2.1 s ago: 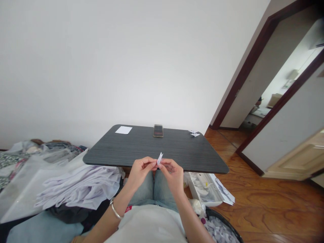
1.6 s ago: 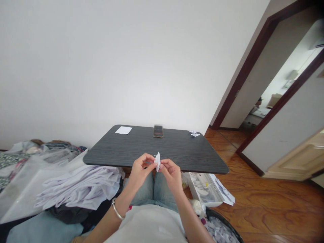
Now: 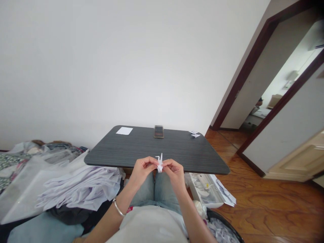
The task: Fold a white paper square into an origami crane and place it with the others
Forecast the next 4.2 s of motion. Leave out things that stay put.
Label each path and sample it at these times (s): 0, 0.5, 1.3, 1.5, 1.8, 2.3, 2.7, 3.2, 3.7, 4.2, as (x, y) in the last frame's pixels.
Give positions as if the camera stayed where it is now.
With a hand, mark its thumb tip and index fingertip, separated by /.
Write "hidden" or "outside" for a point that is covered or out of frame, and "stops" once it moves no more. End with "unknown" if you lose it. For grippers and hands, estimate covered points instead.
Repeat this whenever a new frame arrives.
left hand: (160, 165)/(159, 166) (159, 164)/(153, 163) (160, 165)/(154, 163) (159, 164)/(153, 162) (158, 161)/(157, 160) (156, 162)/(158, 163) (159, 161)/(157, 167) (157, 160)/(153, 169) stops
right hand: (162, 165)/(162, 167) (164, 163)/(163, 161) (160, 165)/(160, 168) (159, 165)/(159, 167) (162, 163)/(161, 166) (163, 163)/(163, 170) (162, 165)/(165, 172) (165, 162)/(167, 171) (163, 163)/(164, 169) (165, 163)/(167, 171)

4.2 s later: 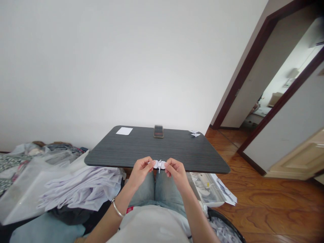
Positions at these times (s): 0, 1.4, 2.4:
left hand: (156, 161)/(152, 169) (152, 160)/(152, 162) (152, 161)/(153, 164)
right hand: (165, 163)/(167, 170) (172, 158)/(167, 158) (169, 162)/(168, 165)

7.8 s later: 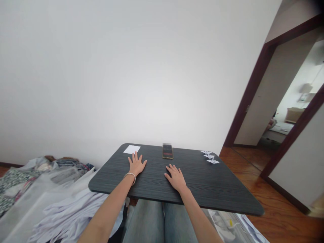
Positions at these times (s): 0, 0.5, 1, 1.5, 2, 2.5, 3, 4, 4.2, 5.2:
white paper square: (132, 149) (131, 148) (142, 158) (147, 165) (165, 180) (162, 177) (164, 179) (167, 174) (165, 171) (164, 172)
left hand: (147, 160)/(142, 155) (142, 155)/(136, 152) (141, 155)/(141, 151) (150, 164)/(147, 157) (166, 195)/(168, 172) (166, 181)/(167, 175) (167, 182)/(169, 176) (162, 173)/(162, 167) (161, 172)/(160, 173) (158, 168)/(158, 165)

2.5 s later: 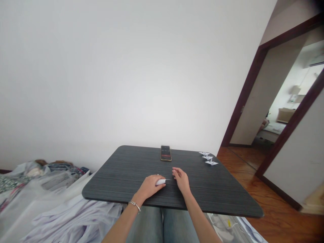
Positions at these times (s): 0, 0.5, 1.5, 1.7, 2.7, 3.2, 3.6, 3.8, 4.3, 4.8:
white paper square: (160, 182) (163, 183) (166, 178) (164, 176) (163, 176) (162, 177) (164, 180) (165, 180) (168, 174) (166, 179)
left hand: (166, 186)/(166, 180) (166, 188)/(169, 180) (161, 178)/(161, 171) (160, 177)/(159, 178) (157, 173)/(157, 169) (158, 175)/(155, 163) (156, 173)/(156, 164) (155, 174)/(160, 172) (162, 184)/(164, 176) (161, 182)/(160, 180)
right hand: (173, 170)/(171, 169) (170, 176)/(169, 172) (178, 175)/(176, 169) (177, 173)/(175, 168) (175, 176)/(172, 172) (177, 176)/(172, 173) (174, 179)/(171, 178) (175, 179)/(172, 177) (179, 176)/(176, 173) (174, 183)/(174, 181)

